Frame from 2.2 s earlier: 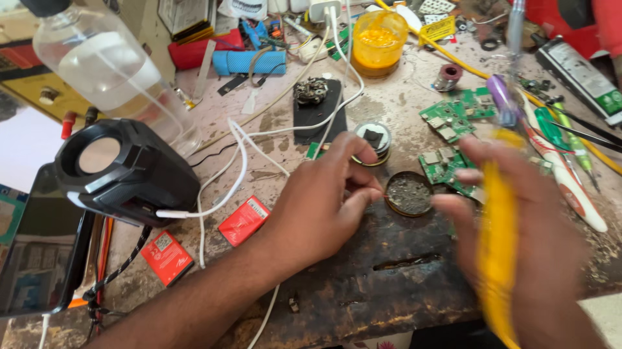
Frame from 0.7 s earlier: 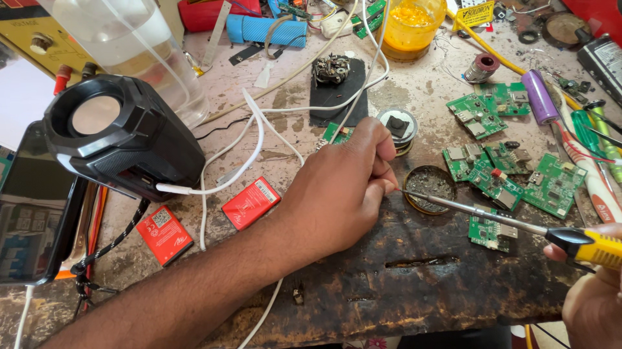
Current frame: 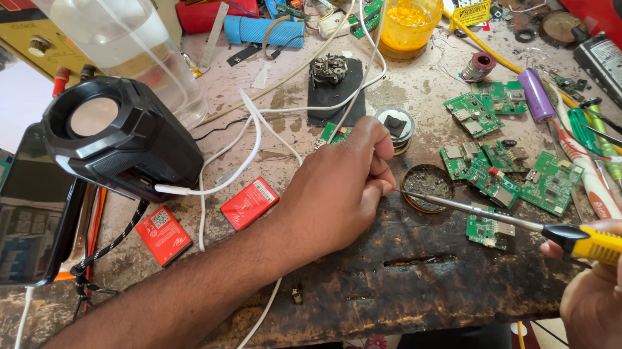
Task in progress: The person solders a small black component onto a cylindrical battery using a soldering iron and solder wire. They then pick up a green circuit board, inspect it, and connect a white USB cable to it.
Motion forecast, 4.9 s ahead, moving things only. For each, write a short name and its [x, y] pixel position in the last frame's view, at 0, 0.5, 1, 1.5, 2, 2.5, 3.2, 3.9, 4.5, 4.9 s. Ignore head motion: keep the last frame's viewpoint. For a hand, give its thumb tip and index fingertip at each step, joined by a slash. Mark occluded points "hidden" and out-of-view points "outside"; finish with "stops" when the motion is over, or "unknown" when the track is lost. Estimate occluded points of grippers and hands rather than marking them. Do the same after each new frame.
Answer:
yellow soldering iron: [562, 236] [572, 223] [575, 220] [572, 219] [584, 221] [585, 222] [574, 232] [574, 232] [465, 145] [480, 49]
round shallow solder tin: [427, 188] [427, 188] [427, 188] [427, 188] [427, 188] [427, 188] [427, 188] [427, 188] [432, 196] [440, 107]
thin red and black wire lead: [395, 189] [395, 192] [396, 193] [396, 192] [397, 189] [399, 187] [399, 186] [399, 186] [403, 178] [396, 167]
left hand: [376, 182]/[380, 155] [376, 184]/[381, 152] [374, 188]/[380, 153] [376, 188]/[381, 156] [376, 183]/[379, 156] [384, 184]/[379, 155] [385, 184]/[378, 154] [384, 182]/[379, 155] [384, 176]/[386, 143] [380, 168]/[385, 144]
right hand: outside/[588, 254] outside/[597, 236] outside/[588, 234] outside/[591, 233] outside/[591, 239] outside/[599, 242] outside/[593, 252] outside/[600, 250] [427, 219]/[458, 162] [432, 129]/[458, 53]

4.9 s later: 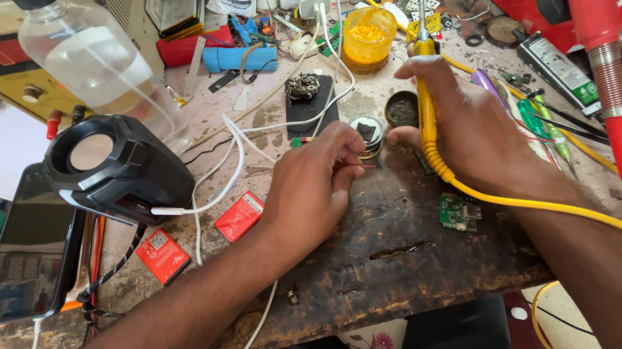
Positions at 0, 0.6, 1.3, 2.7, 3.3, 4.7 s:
yellow soldering iron: [425, 58] [574, 195] [526, 207] [501, 200] [498, 198] [500, 185]
thin red and black wire lead: [367, 167] [376, 161] [378, 154] [370, 148] stops
left hand: [353, 170]/[354, 148] [369, 165]/[363, 146] [371, 158]/[363, 134] [364, 154]/[363, 130] stops
right hand: [395, 130]/[407, 63] [611, 247]/[590, 234] [561, 225]/[564, 207] [524, 224]/[537, 195] [523, 217]/[535, 190] [530, 202]/[534, 173]

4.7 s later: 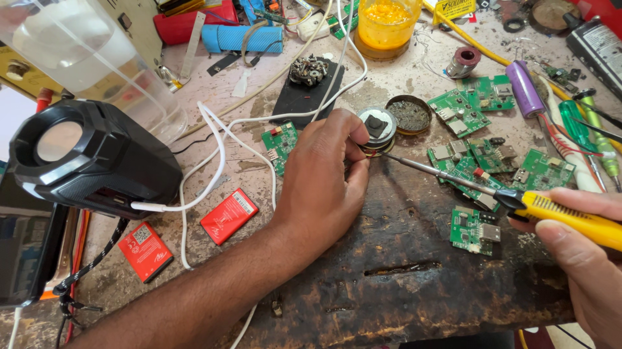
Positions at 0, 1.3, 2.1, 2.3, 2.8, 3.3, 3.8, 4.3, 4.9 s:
yellow soldering iron: [520, 202] [522, 205] [521, 207] [519, 205] [534, 208] [537, 211] [540, 211] [545, 214] [562, 218]
right hand: [553, 225]/[562, 190] [560, 227]/[564, 192] [555, 228]/[563, 195] [557, 230]/[562, 197] [578, 232]/[577, 201] [579, 235]/[579, 209] [583, 238]/[582, 210] [590, 237]/[589, 208] [609, 244]/[603, 226]

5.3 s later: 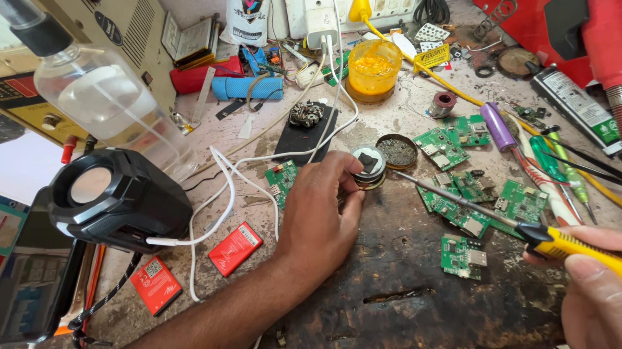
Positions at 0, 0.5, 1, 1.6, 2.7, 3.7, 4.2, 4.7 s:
yellow soldering iron: [539, 237] [577, 109] [549, 66] [539, 73] [529, 200] [506, 210] stops
left hand: [359, 196]/[355, 170] [366, 193]/[362, 187] [361, 196]/[357, 192] stops
right hand: [589, 263]/[580, 248] [594, 133]/[609, 115] [532, 51]/[540, 61] [523, 56]/[530, 67] [570, 200]/[559, 197] [533, 214]/[535, 197] [521, 218]/[527, 202] [526, 222]/[531, 205]

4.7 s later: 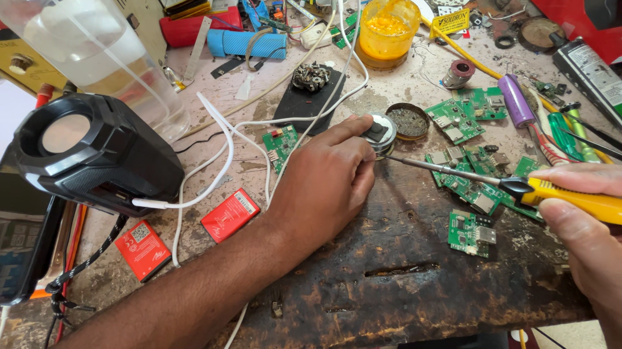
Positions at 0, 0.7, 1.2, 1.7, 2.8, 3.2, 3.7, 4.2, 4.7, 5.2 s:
yellow soldering iron: [525, 189] [521, 191] [521, 190] [535, 188] [532, 193] [526, 193] [539, 192] [542, 196] [580, 198] [583, 196]
right hand: [550, 201]/[557, 184] [544, 203]/[556, 189] [545, 203]/[557, 192] [567, 205]/[574, 193] [557, 207]/[573, 197] [549, 203]/[565, 189] [569, 209]/[579, 196] [573, 212]/[582, 199] [615, 218]/[616, 206] [621, 221]/[617, 207]

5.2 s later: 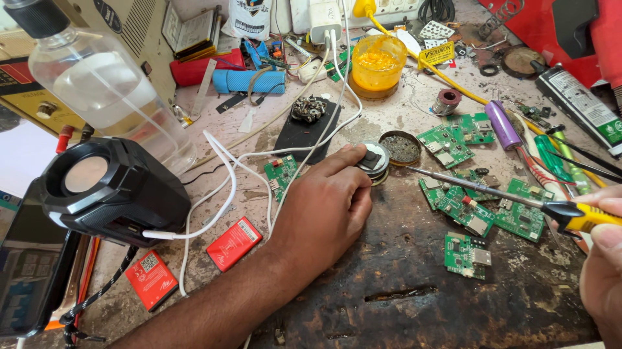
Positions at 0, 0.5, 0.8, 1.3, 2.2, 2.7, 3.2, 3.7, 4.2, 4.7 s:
yellow soldering iron: [566, 211] [565, 213] [564, 210] outside [570, 5] stops
round shallow solder tin: [399, 149] [399, 149] [399, 149] [399, 149] [399, 149] [397, 156] [395, 164] [402, 143] [379, 105] [299, 74]
small round speaker driver: [373, 163] [373, 163] [373, 163] [373, 163] [373, 163] [368, 163] [389, 121] [413, 103] [460, 54] [411, 107]
thin red and black wire lead: hidden hidden hidden hidden hidden hidden [363, 97] [406, 54] outside hidden
left hand: [365, 192]/[363, 185] [367, 194]/[364, 184] [369, 193]/[363, 185] [355, 185]/[360, 146] [330, 174]/[341, 132] [322, 165]/[318, 107] [311, 141]/[275, 83] [400, 165]/[390, 152] [354, 141]/[360, 107] [279, 72]/[282, 71]
right hand: [604, 234]/[599, 221] [604, 235]/[602, 223] [600, 226]/[600, 217] outside [465, 107]/[493, 67] [397, 181]/[339, 144] [401, 137]/[387, 78] [424, 123]/[416, 78] [466, 74]/[470, 35] [422, 128]/[418, 76]

